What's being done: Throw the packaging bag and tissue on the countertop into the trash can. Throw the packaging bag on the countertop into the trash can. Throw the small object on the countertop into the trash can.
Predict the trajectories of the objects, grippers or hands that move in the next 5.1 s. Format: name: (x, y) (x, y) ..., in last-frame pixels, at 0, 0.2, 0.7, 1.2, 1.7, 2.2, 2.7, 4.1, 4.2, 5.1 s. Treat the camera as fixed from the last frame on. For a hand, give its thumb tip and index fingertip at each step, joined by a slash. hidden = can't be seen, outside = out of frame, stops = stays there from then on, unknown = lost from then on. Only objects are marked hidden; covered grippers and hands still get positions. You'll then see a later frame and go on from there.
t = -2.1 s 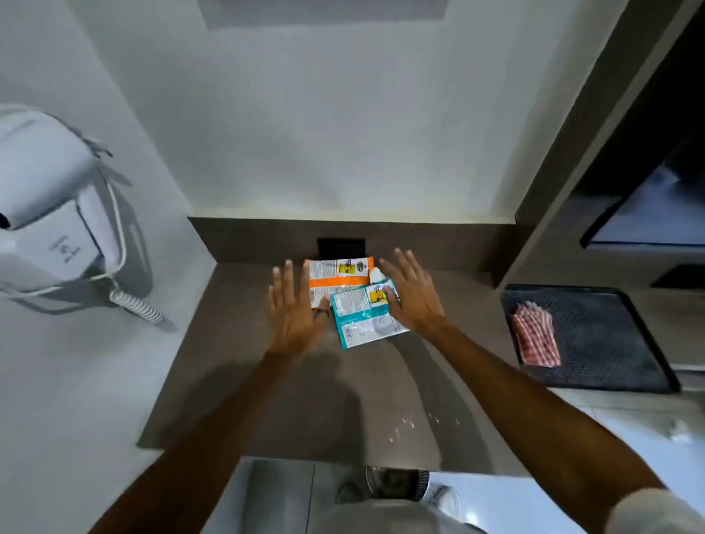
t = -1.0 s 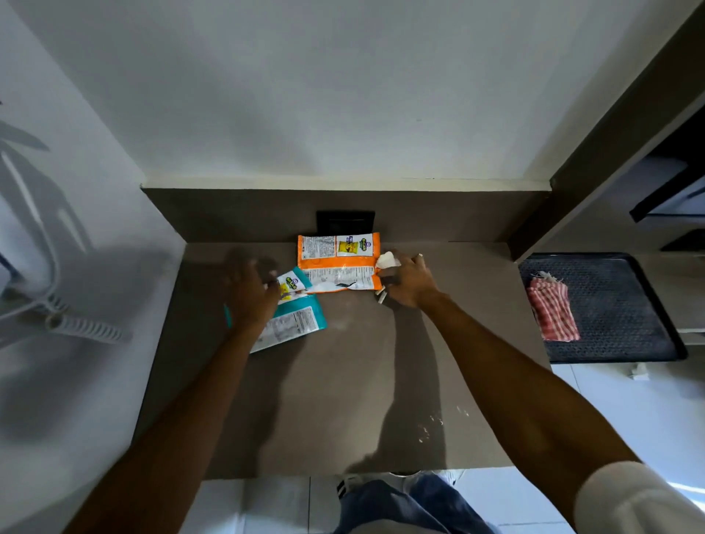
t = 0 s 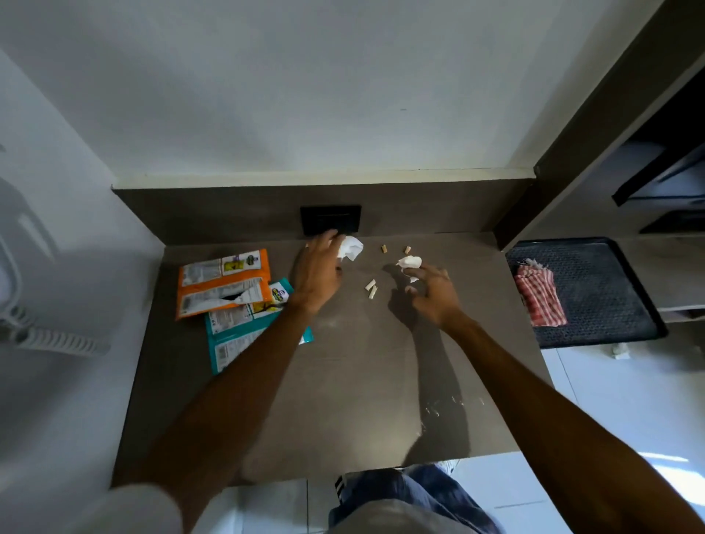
teal packaging bag: (247, 329) (247, 329) (247, 329) (247, 329) (247, 329) (247, 329) (247, 329) (428, 467) (408, 453) (440, 504)
orange packaging bag: (224, 283) (224, 283) (224, 283) (224, 283) (224, 283) (224, 283) (224, 283) (437, 450) (421, 437) (460, 499)
crumpled white tissue: (410, 263) (431, 276) (438, 387) (450, 504) (407, 442) (407, 442) hidden hidden hidden hidden
crumpled white tissue: (349, 248) (351, 256) (424, 374) (447, 505) (405, 440) (405, 440) hidden hidden hidden hidden
left hand: (337, 263)/(339, 233) (343, 255)/(341, 243) (417, 376)/(422, 368) outside/(394, 499) (422, 532)/(396, 493) (361, 447)/(324, 413) (253, 330)/(232, 275) (402, 487)/(385, 453) (399, 471)/(386, 441) (397, 423)/(372, 384)
right hand: (411, 291)/(405, 271) (432, 304)/(426, 288) (429, 361)/(411, 366) (447, 506)/(440, 480) (431, 489)/(431, 468) (399, 415)/(395, 375) (276, 338)/(249, 281) (445, 484)/(437, 468) (418, 459)/(416, 451) (447, 399)/(440, 362)

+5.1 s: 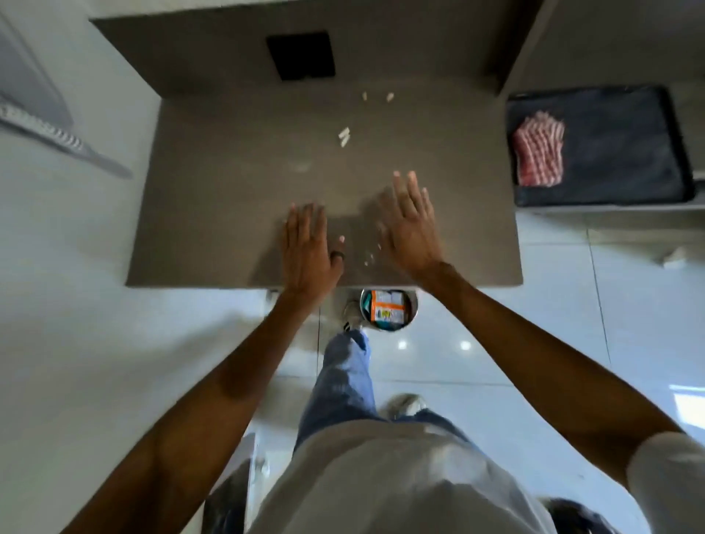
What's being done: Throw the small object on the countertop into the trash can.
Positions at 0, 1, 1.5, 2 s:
pair of small white sticks: (345, 137) (349, 147) (352, 156) hidden
small tan stub: (365, 96) (385, 126) hidden hidden
left hand: (338, 241)/(319, 208) (347, 151)/(350, 143) (351, 144)/(353, 124) (349, 235)/(383, 229)
right hand: (388, 225)/(385, 191) (392, 122)/(391, 122) (383, 129)/(374, 127) (380, 247)/(359, 237)

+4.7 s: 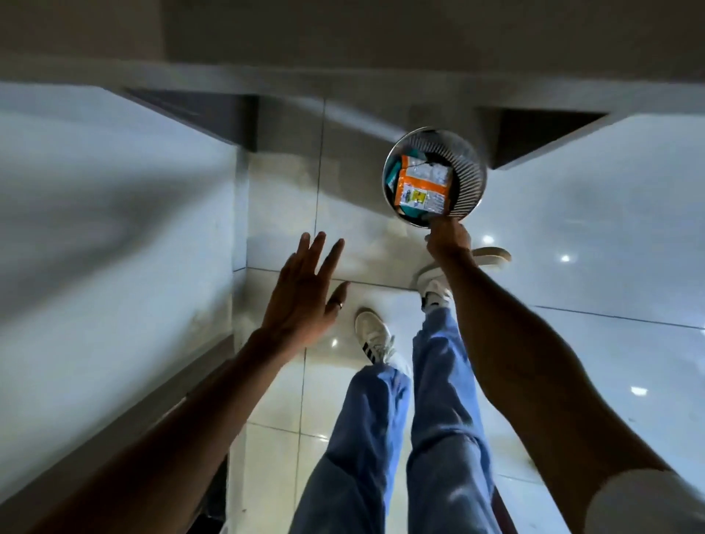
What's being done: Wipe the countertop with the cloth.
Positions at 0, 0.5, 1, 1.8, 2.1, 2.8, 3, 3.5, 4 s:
round metal trash can: (434, 177) (338, 272) (275, 235) (289, 220) (322, 211) (441, 199) (452, 188) (496, 200) (496, 200)
left hand: (344, 285)/(336, 238) (319, 303)/(318, 284) (224, 266)/(251, 256) (235, 267)/(262, 247) (276, 256)/(290, 219) (400, 234)/(393, 185) (395, 258)/(393, 211) unknown
right hand: (435, 229)/(436, 213) (405, 355)/(377, 335) unknown

